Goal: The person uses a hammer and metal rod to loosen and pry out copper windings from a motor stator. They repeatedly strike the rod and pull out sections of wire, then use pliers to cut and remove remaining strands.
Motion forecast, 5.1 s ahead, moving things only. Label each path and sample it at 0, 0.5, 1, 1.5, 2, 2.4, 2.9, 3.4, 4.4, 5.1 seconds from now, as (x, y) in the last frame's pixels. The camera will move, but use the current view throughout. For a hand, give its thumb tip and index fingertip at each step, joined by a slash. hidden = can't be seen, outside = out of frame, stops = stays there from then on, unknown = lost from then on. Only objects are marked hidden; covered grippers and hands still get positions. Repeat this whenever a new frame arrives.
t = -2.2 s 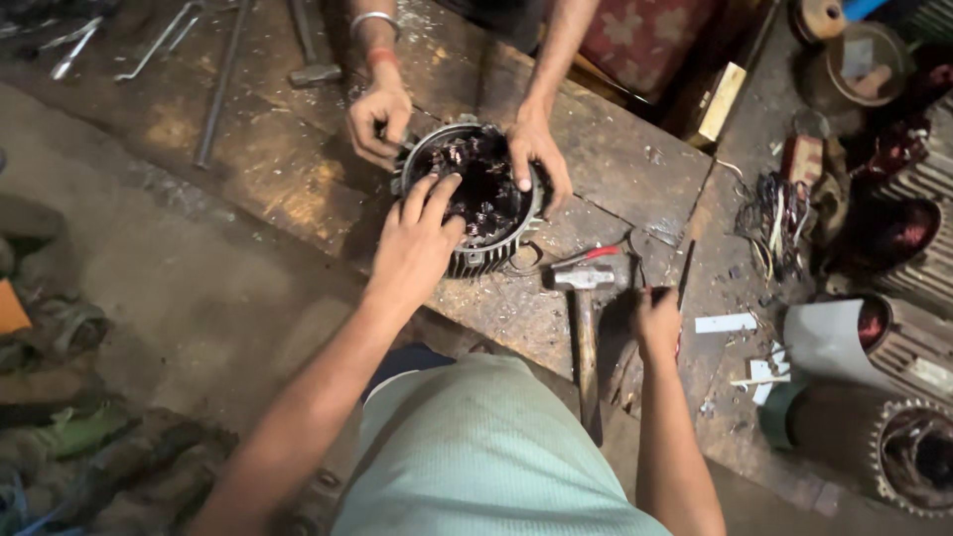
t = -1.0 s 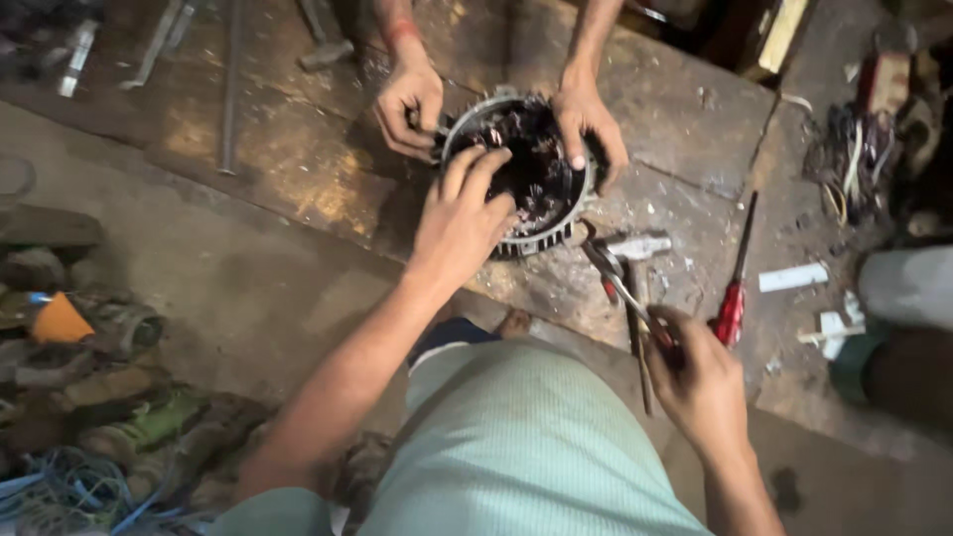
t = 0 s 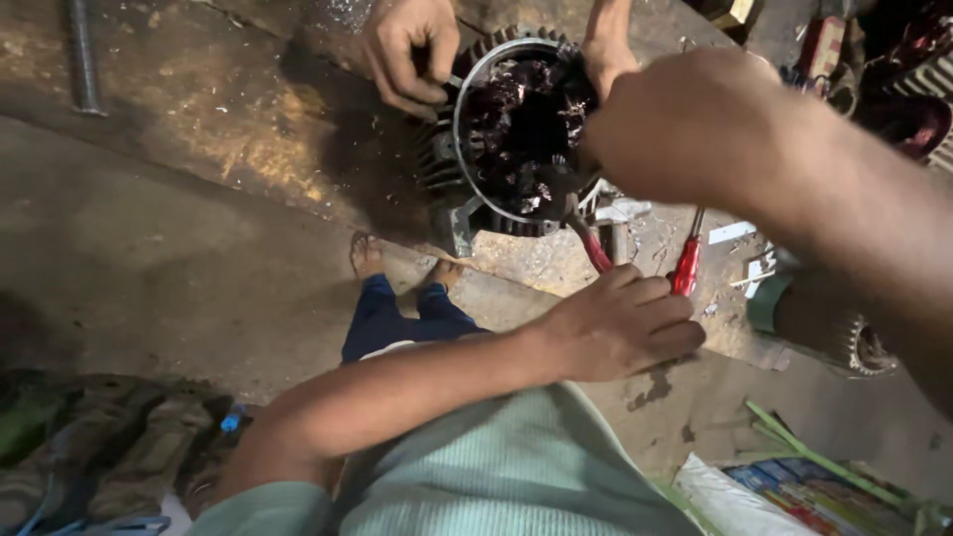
finned motor stator with copper windings: (514, 134) (514, 134) (514, 134) (514, 134) (514, 134) (514, 134) (514, 134) (514, 134) (514, 134) (486, 97)
red-handled pliers: (584, 223) (562, 208) (566, 211) (586, 225) (603, 244) (598, 241) (612, 256) (570, 246) (655, 228) (638, 195)
left hand: (674, 354)/(688, 334) (649, 352)/(646, 338) (643, 353)/(652, 344) (630, 276)/(635, 207) (647, 279)/(651, 236) (638, 287)/(642, 262) (641, 312)/(659, 296) (518, 222)/(513, 127) (520, 176)/(532, 80) (551, 122)/(569, 114)
right hand: (646, 161)/(637, 160) (616, 177)/(597, 162) (644, 230)/(608, 175) (652, 251)/(666, 266) (666, 326)/(639, 352) (629, 340)/(631, 370) (619, 351)/(633, 342) (579, 284)/(603, 270) (664, 256)/(680, 260) (637, 213)/(653, 216)

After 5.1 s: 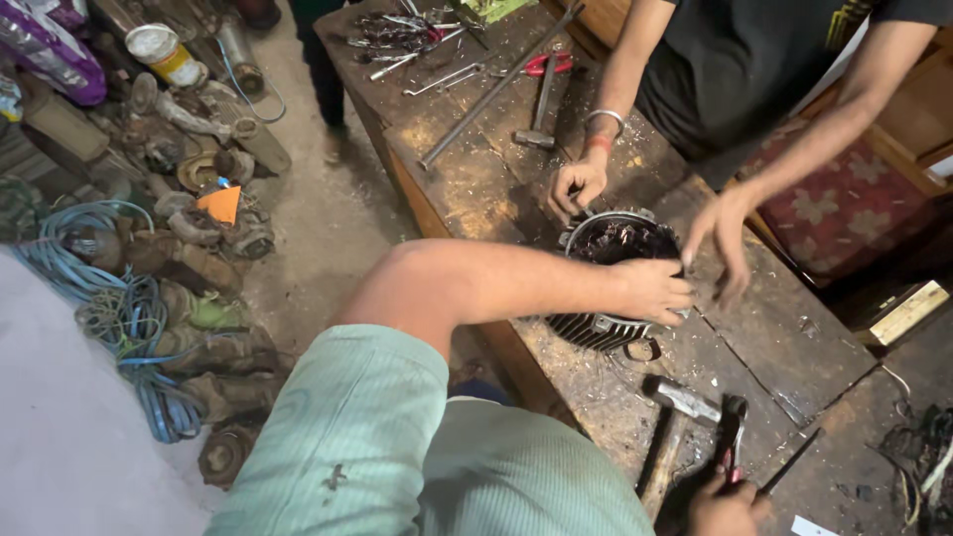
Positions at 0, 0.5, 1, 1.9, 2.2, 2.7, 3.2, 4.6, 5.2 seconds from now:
finned motor stator with copper windings: (618, 275) (626, 272) (624, 270) (620, 269) (610, 239) (622, 262) (621, 280) (650, 195) (666, 178)
left hand: (657, 312)/(676, 318) (699, 275)/(707, 258) (572, 330)/(601, 308) (564, 337)/(600, 323) (589, 301)/(625, 232) (574, 315)/(590, 269) (568, 312)/(588, 264) (634, 141)/(600, 149) (670, 194)/(698, 159)
right hand: (722, 461)/(741, 479) (732, 465)/(744, 484) (735, 446)/(751, 465) (666, 459)/(704, 449) (658, 411)/(714, 407) (624, 359)/(678, 343) (622, 362)/(666, 353) (728, 218)/(747, 209) (760, 155)/(776, 154)

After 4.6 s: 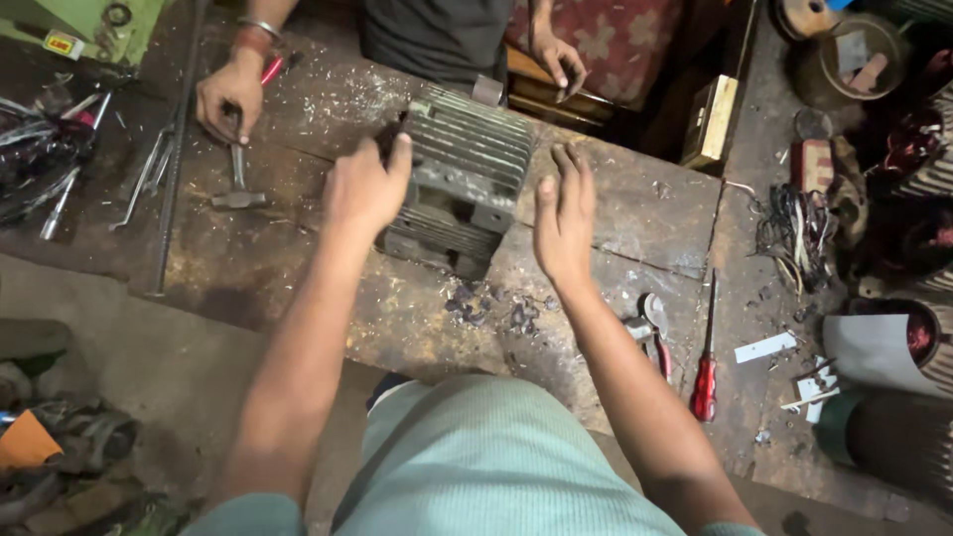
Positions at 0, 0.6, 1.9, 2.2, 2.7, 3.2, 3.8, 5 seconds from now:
finned motor stator with copper windings: (459, 182) (463, 169) (485, 256) (472, 289) (465, 307) (485, 303) (505, 311) (490, 305)
red-handled screwdriver: (707, 351) (707, 351) (707, 351) (707, 351) (707, 351) (707, 351) (708, 350) (665, 391)
left hand: (404, 142)/(376, 159) (478, 187)/(479, 125) (497, 276)/(483, 250) (481, 348)/(468, 314) (468, 319)/(462, 310) (462, 239)/(470, 251) (491, 299)/(485, 285) (462, 244)/(433, 215)
right hand: (546, 179)/(555, 150) (534, 93)/(546, 75) (548, 280)/(560, 265) (529, 362)/(542, 327) (544, 197)/(537, 198) (533, 400)/(547, 388) (696, 383)/(719, 362) (737, 433)/(698, 390)

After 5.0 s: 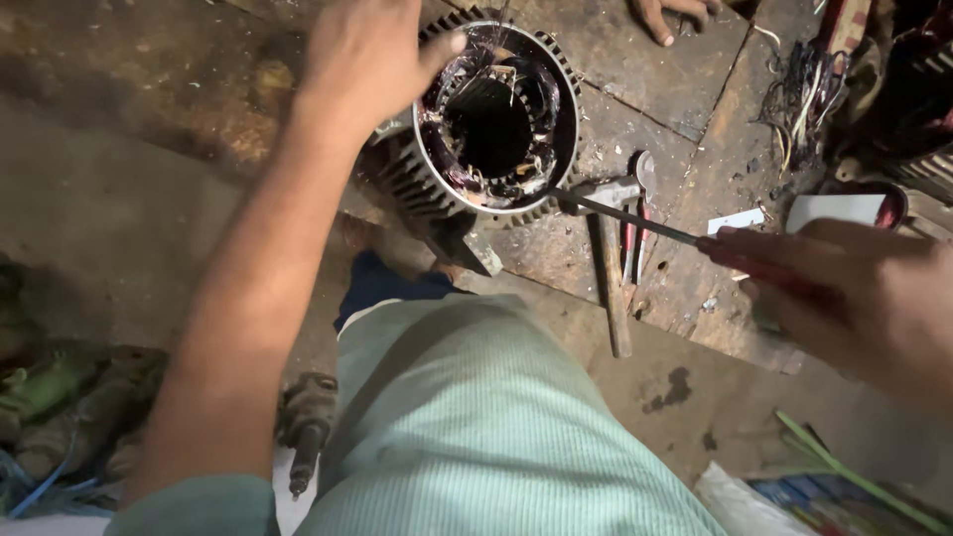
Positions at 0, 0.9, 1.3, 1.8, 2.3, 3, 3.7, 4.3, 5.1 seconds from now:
finned motor stator with copper windings: (484, 131) (492, 118) (497, 132) (496, 146) (491, 110) (486, 96) (486, 95) (485, 95) (473, 100)
red-handled screwdriver: (692, 241) (595, 232) (592, 236) (580, 276) (619, 268) (601, 221) (480, 2) (659, 186) (665, 182)
left hand: (459, 34)/outside (463, 49)/(437, 26) (468, 53)/(441, 26) (467, 72)/(433, 43) (472, 15)/(426, 27) (523, 10)/outside (519, 31)/(453, 13) (516, 28)/outside (524, 22)/outside
right hand: (755, 290)/(718, 245) (643, 319)/(631, 258) (623, 322)/(610, 254) (586, 347)/(586, 302) (621, 326)/(633, 282) (608, 254)/(636, 244) (445, 32)/outside (741, 219)/(733, 187) (518, 71)/(557, 75)

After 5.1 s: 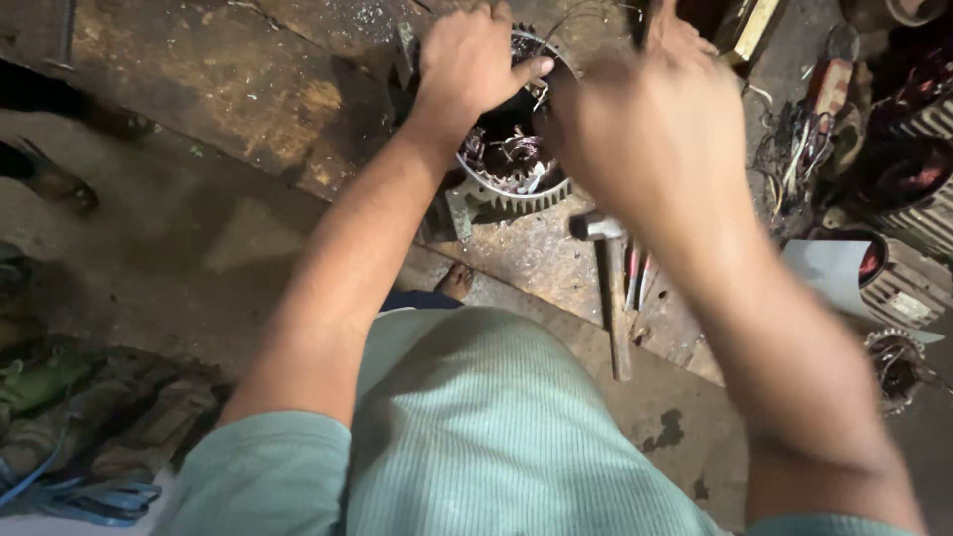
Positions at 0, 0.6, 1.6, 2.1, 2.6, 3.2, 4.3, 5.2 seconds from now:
finned motor stator with copper windings: (499, 131) (507, 120) (526, 154) (548, 188) (556, 207) (561, 154) (477, 95) (477, 95)
red-handled screwdriver: (670, 207) (670, 204) (732, 185) stops
long metal rod with forked end: hidden hidden outside outside outside hidden outside (639, 212)
left hand: (548, 68)/(490, 9) outside (456, 95)/(434, 89) (509, 168)/(495, 156) (577, 239)/(573, 223) (578, 49)/(571, 21) outside (561, 299)/(557, 279)
right hand: (553, 105)/(586, 110) (745, 206)/(740, 209) (566, 153)/(601, 89) (579, 216)/(612, 174) (618, 229)/(650, 175) (507, 233)/(560, 163) (547, 323)/(580, 302) (634, 361)/(642, 362)

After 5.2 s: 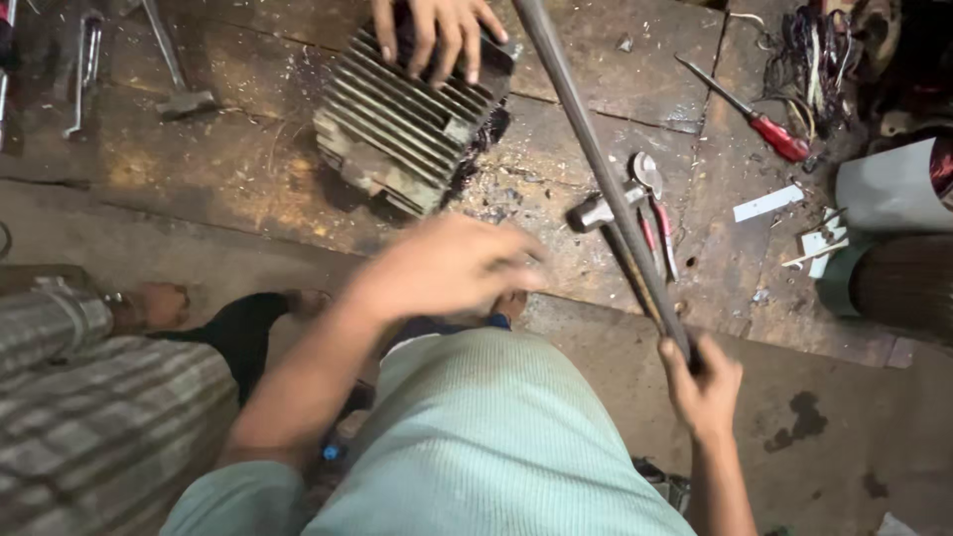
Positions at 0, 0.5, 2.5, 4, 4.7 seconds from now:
long metal rod with forked end: (603, 179) (576, 270) (590, 219) (584, 253) (562, 262)
large wooden-handled hammer: (625, 253) (625, 253) (625, 253) (590, 390) outside
left hand: (529, 286)/(532, 267) (251, 65)/(255, 63) unknown
right hand: (665, 337)/(678, 336) (679, 392)/(673, 407) (588, 256)/(613, 250) (573, 388)/(577, 386) outside

